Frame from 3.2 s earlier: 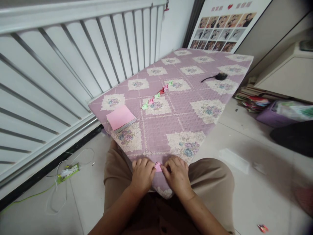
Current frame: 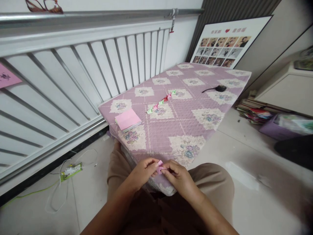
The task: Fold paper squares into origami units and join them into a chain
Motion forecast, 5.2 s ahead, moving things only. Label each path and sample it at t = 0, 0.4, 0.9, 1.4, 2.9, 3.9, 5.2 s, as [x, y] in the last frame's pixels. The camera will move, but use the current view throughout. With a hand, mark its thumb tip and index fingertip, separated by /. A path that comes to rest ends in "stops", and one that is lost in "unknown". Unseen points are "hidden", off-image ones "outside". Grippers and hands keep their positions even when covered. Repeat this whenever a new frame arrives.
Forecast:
left hand: [159, 165]/[163, 165] [160, 169]/[160, 172] [159, 172]/[156, 177] [160, 173]/[160, 177] [154, 167]/[156, 168] [158, 167]/[158, 168] [155, 179]/[160, 173]
right hand: [162, 168]/[162, 172] [161, 166]/[160, 165] [162, 163]/[163, 170] [162, 164]/[163, 169] [161, 169]/[162, 169] [162, 168]/[161, 170] [163, 173]/[159, 171]

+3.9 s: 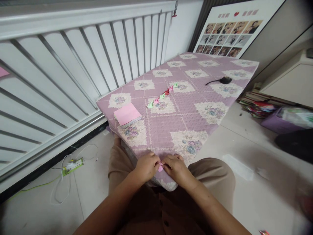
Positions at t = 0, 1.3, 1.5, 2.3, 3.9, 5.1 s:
small pink origami unit: [160, 166] [160, 167] [160, 166] [159, 168] [167, 161] [164, 164]
left hand: [159, 163]/[159, 164] [156, 175]/[161, 169] [156, 176]/[162, 169] [154, 181]/[161, 172] [164, 157]/[161, 159] [163, 167]/[163, 169]
right hand: [164, 164]/[163, 166] [165, 169]/[160, 167] [167, 170]/[161, 167] [162, 163]/[164, 155] [170, 159]/[167, 159] [166, 166]/[165, 167]

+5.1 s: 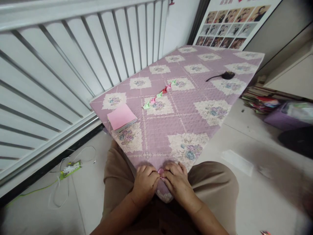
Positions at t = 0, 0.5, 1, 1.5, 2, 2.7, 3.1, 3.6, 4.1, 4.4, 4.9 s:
small pink origami unit: [160, 172] [161, 173] [161, 172] [161, 172] [161, 171] [160, 172] [161, 172] [162, 175] [164, 168] [161, 164] [161, 166]
left hand: [159, 176]/[159, 177] [157, 175]/[158, 178] [158, 172]/[156, 177] [158, 170]/[155, 174] [157, 170]/[154, 171] [157, 171]/[154, 171] [157, 173]/[156, 174] [159, 175]/[159, 176] [156, 167]/[157, 169] [154, 163]/[154, 163] [152, 168]/[158, 166]
right hand: [162, 175]/[161, 176] [166, 174]/[167, 175] [165, 171]/[168, 174] [164, 169]/[168, 173] [164, 168]/[167, 172] [158, 187]/[160, 172] [169, 173]/[165, 168] [166, 175]/[165, 176] [171, 167]/[170, 170] [171, 164]/[170, 167] [170, 167]/[166, 161]

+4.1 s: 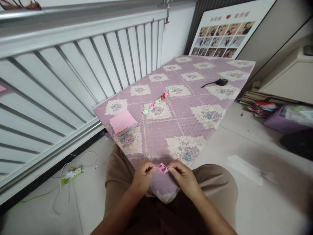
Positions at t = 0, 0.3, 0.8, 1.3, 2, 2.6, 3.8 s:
small pink origami unit: [162, 168] [159, 165] [159, 167] [157, 167] [160, 164] [166, 153] hidden
left hand: [154, 167]/[156, 170] [152, 164]/[153, 165] [151, 169]/[157, 167] [152, 169]/[158, 167] [153, 167]/[158, 166] [162, 159]/[166, 158] [165, 127]/[164, 119]
right hand: [168, 167]/[168, 170] [168, 164]/[168, 167] [168, 168]/[165, 162] [160, 165]/[159, 166] [164, 165]/[160, 162] [169, 158]/[165, 157] unknown

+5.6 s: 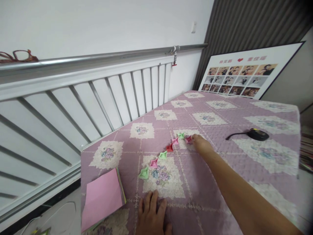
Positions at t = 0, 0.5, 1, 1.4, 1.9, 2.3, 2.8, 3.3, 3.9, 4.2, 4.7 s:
pink paper square: [102, 197] [102, 197] [102, 197] [102, 197] [99, 193] [100, 192] [99, 192] [99, 191] [98, 188] [90, 189] outside
left hand: [168, 228]/[165, 200] [172, 227]/[166, 201] outside [98, 218]/[103, 203] [98, 208]/[104, 204] [97, 201]/[100, 202] [99, 206]/[97, 211] [97, 207]/[96, 213] [96, 209]/[94, 213] [81, 210]/[88, 206] outside
right hand: [193, 141]/[192, 140] [178, 221]/[179, 202] outside outside outside outside outside outside outside outside outside

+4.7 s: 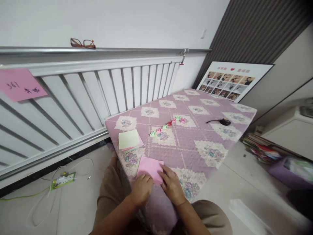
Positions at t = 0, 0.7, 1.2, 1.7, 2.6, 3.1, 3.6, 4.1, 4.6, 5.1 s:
pink paper square: [150, 170] [158, 176] [158, 175] [158, 175] [159, 173] [160, 178] [161, 182] [164, 181] [163, 181] [162, 178]
left hand: [152, 183]/[154, 185] [146, 179]/[146, 180] [147, 177]/[147, 169] [151, 183]/[154, 174] [148, 177]/[150, 176] [155, 190]/[156, 186] [153, 191]/[153, 192] [155, 184]/[156, 186] [157, 183]/[154, 185] [160, 187]/[164, 184]
right hand: [164, 179]/[159, 171] [168, 187]/[167, 183] [168, 178]/[169, 184] [171, 178]/[173, 174] [159, 184]/[157, 178] [163, 185]/[160, 184] [165, 190]/[159, 183] [167, 189]/[166, 185] [168, 183]/[170, 186] [166, 187]/[166, 176]

